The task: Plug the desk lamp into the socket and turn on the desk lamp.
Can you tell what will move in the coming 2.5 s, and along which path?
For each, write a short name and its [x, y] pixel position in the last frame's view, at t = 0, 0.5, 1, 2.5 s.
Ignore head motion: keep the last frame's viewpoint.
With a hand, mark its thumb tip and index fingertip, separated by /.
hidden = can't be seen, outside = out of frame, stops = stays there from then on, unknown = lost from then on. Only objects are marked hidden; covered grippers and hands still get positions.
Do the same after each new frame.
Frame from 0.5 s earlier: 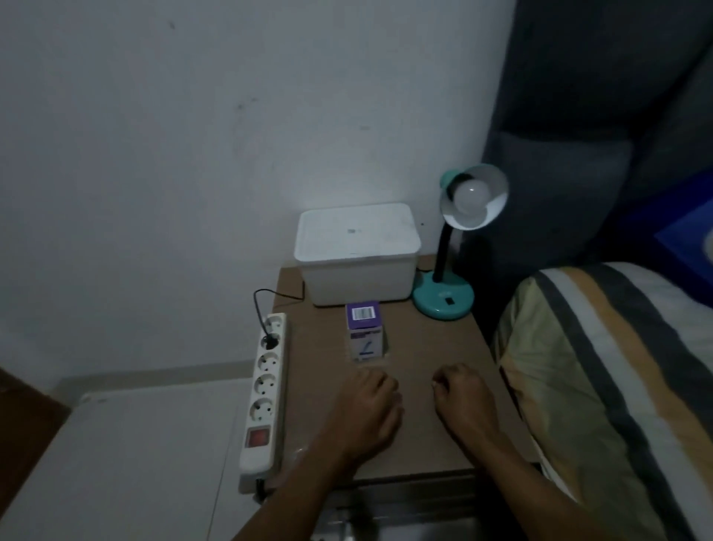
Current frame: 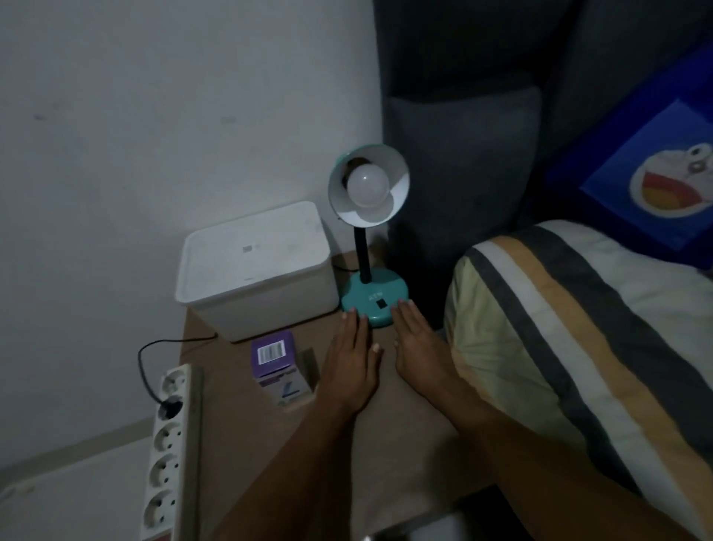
left hand: [376, 343]/[361, 312] [369, 334]/[360, 308] [368, 332]/[360, 305] [397, 389]/[387, 345]
right hand: [404, 348]/[400, 309] [393, 337]/[384, 302] [395, 338]/[384, 300] [390, 333]/[383, 302]

